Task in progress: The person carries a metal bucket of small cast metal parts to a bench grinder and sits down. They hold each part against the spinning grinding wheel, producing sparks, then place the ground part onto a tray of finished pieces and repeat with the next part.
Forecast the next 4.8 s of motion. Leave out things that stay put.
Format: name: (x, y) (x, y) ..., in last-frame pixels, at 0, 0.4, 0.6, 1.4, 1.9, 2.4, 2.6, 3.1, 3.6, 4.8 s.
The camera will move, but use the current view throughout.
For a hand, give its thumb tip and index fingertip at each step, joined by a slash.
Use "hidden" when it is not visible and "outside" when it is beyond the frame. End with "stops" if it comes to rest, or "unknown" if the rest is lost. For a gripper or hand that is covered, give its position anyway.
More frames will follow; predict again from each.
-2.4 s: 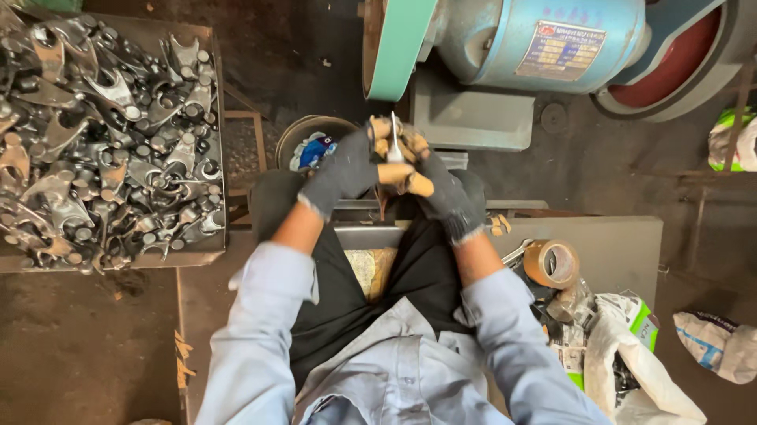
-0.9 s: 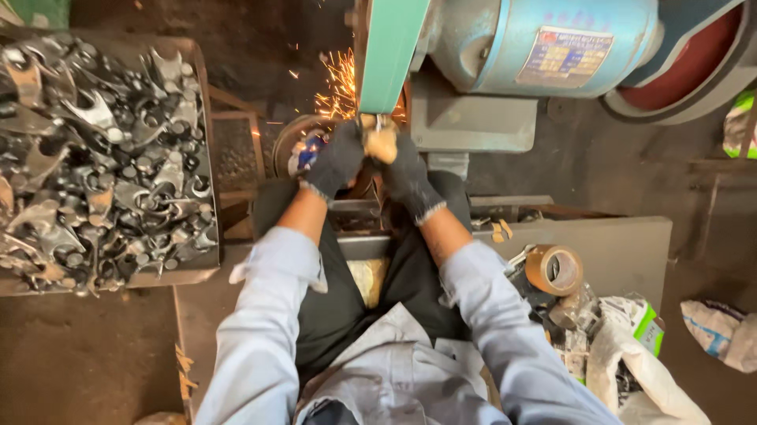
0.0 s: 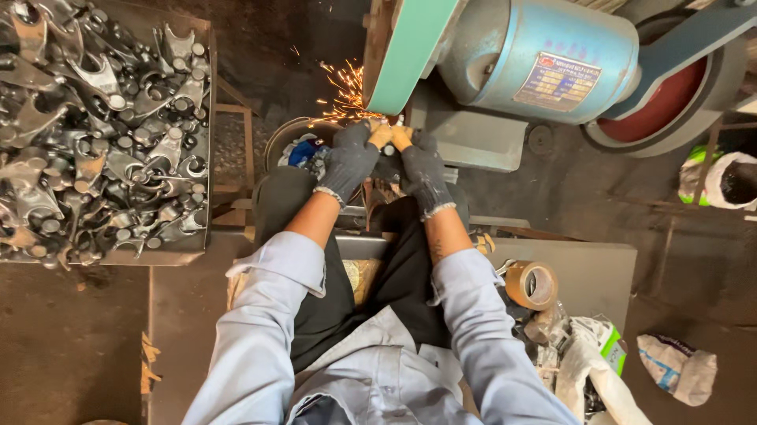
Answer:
cast metal shift fork: (388, 123) (402, 118) (402, 121) hidden hidden hidden hidden hidden hidden hidden
cast metal shift fork: hidden hidden hidden hidden hidden hidden (188, 56) (226, 109) (366, 185) (386, 126)
left hand: (388, 128)/(383, 125) (409, 132)/(409, 142) (389, 138)/(377, 130) (227, 111)/(209, 96) (359, 214)/(351, 195) (295, 164)/(278, 162) (192, 49)/(166, 36) (224, 123)/(211, 110) (365, 198)/(356, 183) (389, 120)/(390, 117)
right hand: (393, 128)/(386, 128) (415, 98)/(401, 109) (417, 120)/(408, 116) (330, 228)/(326, 209) (374, 174)/(362, 171) (369, 208)/(363, 202) (343, 226)/(344, 204) (318, 216)/(318, 191) (385, 180)/(371, 179) (395, 121)/(388, 123)

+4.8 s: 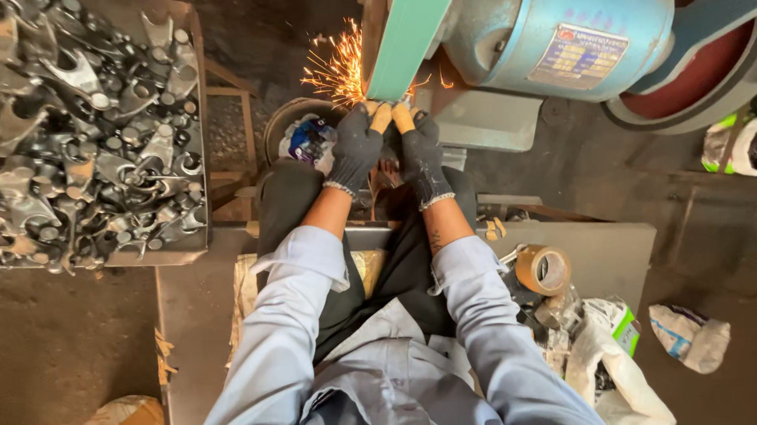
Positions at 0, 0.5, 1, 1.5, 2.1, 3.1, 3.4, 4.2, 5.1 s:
cast metal shift fork: (388, 107) (393, 142) (375, 110) (384, 117) (366, 105) (397, 107) (385, 142) (375, 115) (391, 133)
left hand: (392, 101)/(392, 98) (385, 162)/(379, 143) (376, 119)/(371, 106) (384, 133)/(381, 117) (366, 108)/(364, 102) (398, 109)/(393, 104) (378, 160)/(375, 139) (378, 126)/(386, 133) (398, 148)/(407, 140)
right hand: (397, 102)/(391, 103) (391, 146)/(408, 116) (377, 107)/(374, 108) (389, 115)/(375, 108) (374, 111)/(369, 110) (407, 108)/(398, 107) (381, 160)/(384, 145) (362, 135)/(360, 112) (384, 167)/(376, 139)

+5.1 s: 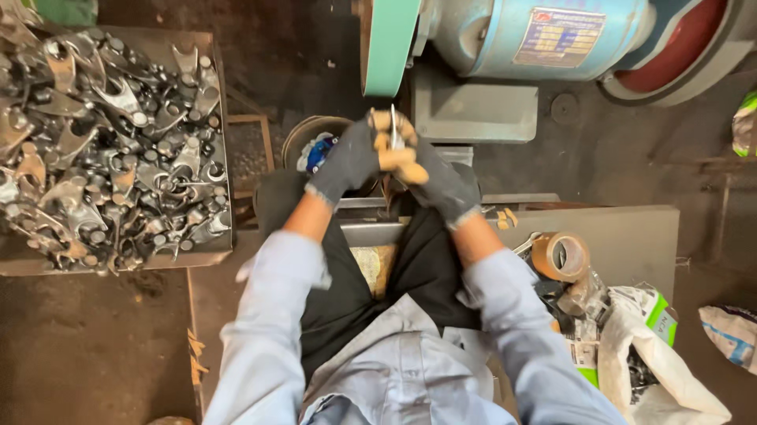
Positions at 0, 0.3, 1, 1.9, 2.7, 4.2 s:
cast metal shift fork: (394, 130) (383, 111) (372, 111) (403, 122) hidden hidden
cast metal shift fork: (187, 63) (187, 63) (187, 63) (187, 63) (354, 160) (409, 111)
left hand: (401, 143)/(409, 135) (389, 121)/(398, 115) (368, 114)/(365, 113) (355, 109)/(344, 96) (350, 165)/(341, 152) (411, 123)/(416, 123)
right hand: (390, 163)/(381, 138) (371, 125)/(372, 138) (382, 116)/(381, 118) (408, 140)/(412, 107) (366, 196)/(359, 164) (423, 116)/(425, 98)

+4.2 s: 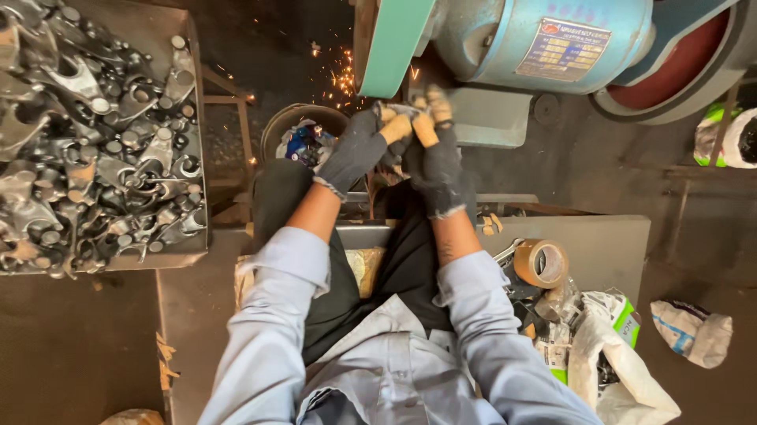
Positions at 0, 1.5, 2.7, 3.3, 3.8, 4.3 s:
cast metal shift fork: (402, 111) (385, 107) (389, 105) (384, 140) (373, 113) (390, 153)
left hand: (403, 123)/(408, 122) (373, 127)/(384, 124) (393, 107)/(390, 102) (370, 176)/(365, 140) (385, 120)/(392, 110) (394, 199)/(399, 157)
right hand: (416, 116)/(419, 98) (375, 114)/(376, 110) (400, 105)/(394, 100) (375, 166)/(393, 134) (370, 127)/(363, 115) (397, 162)/(379, 137)

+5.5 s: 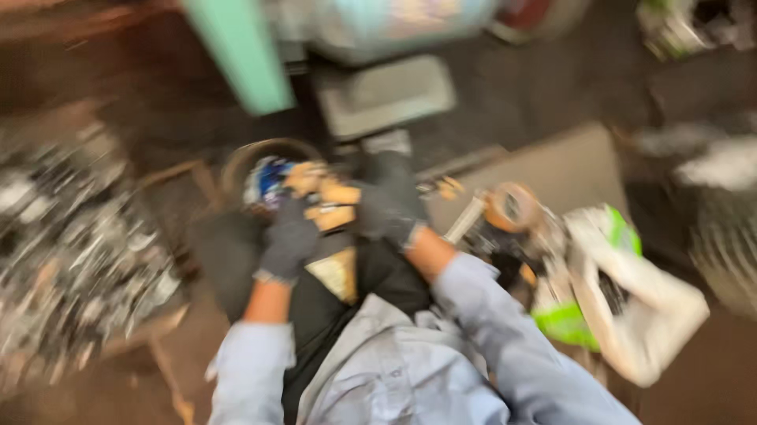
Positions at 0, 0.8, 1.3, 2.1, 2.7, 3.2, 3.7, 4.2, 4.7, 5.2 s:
cast metal shift fork: (317, 189) (304, 142) (283, 124) (312, 125) hidden hidden hidden hidden hidden hidden
cast metal shift fork: (96, 160) (96, 160) (96, 160) (96, 160) (100, 132) (303, 184) (280, 130) (297, 118) (320, 121) (286, 122)
left hand: (344, 203)/(313, 166) (319, 173)/(319, 140) (281, 128)/(280, 125) (264, 136)/(257, 126) (118, 139)/(76, 127) (315, 205)/(294, 179) (298, 150)/(286, 140) (292, 122)/(294, 121) (325, 137)/(317, 133) (283, 143)/(281, 130)
right hand: (336, 184)/(315, 188) (309, 179)/(293, 143) (285, 124)/(286, 130) (328, 117)/(329, 114) (277, 232)/(272, 218) (319, 172)/(325, 185) (292, 114)/(282, 124) (304, 119)/(300, 123) (334, 130)/(341, 97) (288, 126)/(291, 121)

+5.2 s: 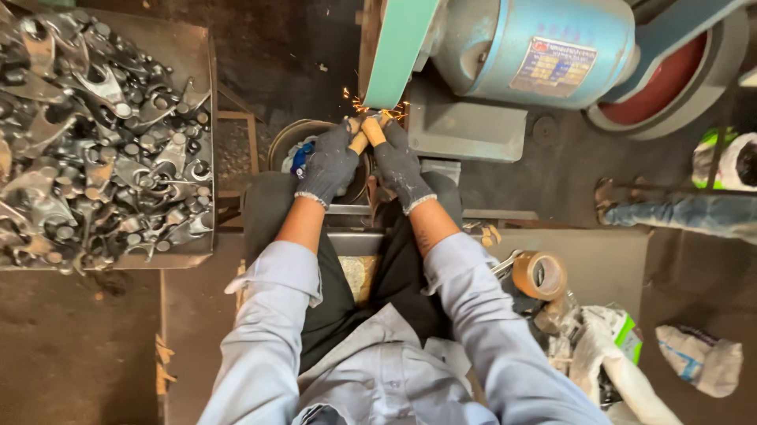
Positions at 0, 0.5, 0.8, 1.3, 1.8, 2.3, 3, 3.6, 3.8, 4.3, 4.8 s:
cast metal shift fork: (368, 118) (369, 122) (385, 130) (370, 117) (390, 119) (402, 127) (379, 132) (388, 158) (388, 164) (381, 128) (385, 157)
left hand: (358, 135)/(360, 123) (364, 139)/(360, 127) (376, 148)/(379, 135) (367, 122)/(370, 116) (385, 126)/(380, 121) (397, 139)/(394, 131) (386, 130)/(396, 130) (382, 187)/(373, 157) (396, 191)/(369, 138) (397, 135)/(401, 128) (395, 186)/(396, 155)
right hand: (371, 123)/(371, 119) (390, 121)/(371, 118) (380, 133)/(379, 119) (379, 122)/(371, 124) (397, 119)/(393, 129) (406, 144)/(415, 120) (368, 147)/(369, 146) (375, 185)/(383, 144) (379, 188)/(378, 180) (377, 168)/(367, 151) (404, 153)/(383, 145)

